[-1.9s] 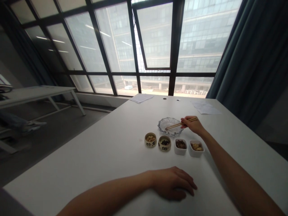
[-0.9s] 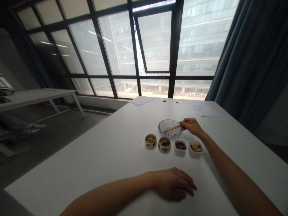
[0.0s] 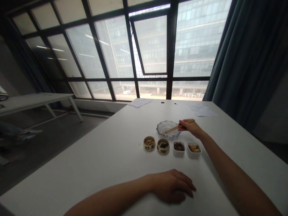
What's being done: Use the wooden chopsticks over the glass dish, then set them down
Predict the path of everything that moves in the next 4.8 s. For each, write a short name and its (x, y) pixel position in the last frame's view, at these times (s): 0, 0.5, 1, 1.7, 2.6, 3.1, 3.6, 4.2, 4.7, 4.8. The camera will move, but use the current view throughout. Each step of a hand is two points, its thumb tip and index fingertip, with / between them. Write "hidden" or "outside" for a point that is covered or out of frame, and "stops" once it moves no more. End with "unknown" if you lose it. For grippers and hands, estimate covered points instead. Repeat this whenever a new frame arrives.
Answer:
pair of wooden chopsticks: (179, 127) (179, 127) (179, 127) (183, 130) (178, 127) (178, 126) (182, 127) (183, 127) (178, 127) (178, 127)
right hand: (177, 121)/(179, 124) (180, 121)/(182, 124) (181, 122)/(182, 124) (185, 123)/(186, 125) (178, 122)/(179, 125) (179, 121)/(181, 123) (184, 120)/(185, 123) (182, 121)/(184, 123) (179, 121)/(181, 124) (179, 121)/(181, 123)

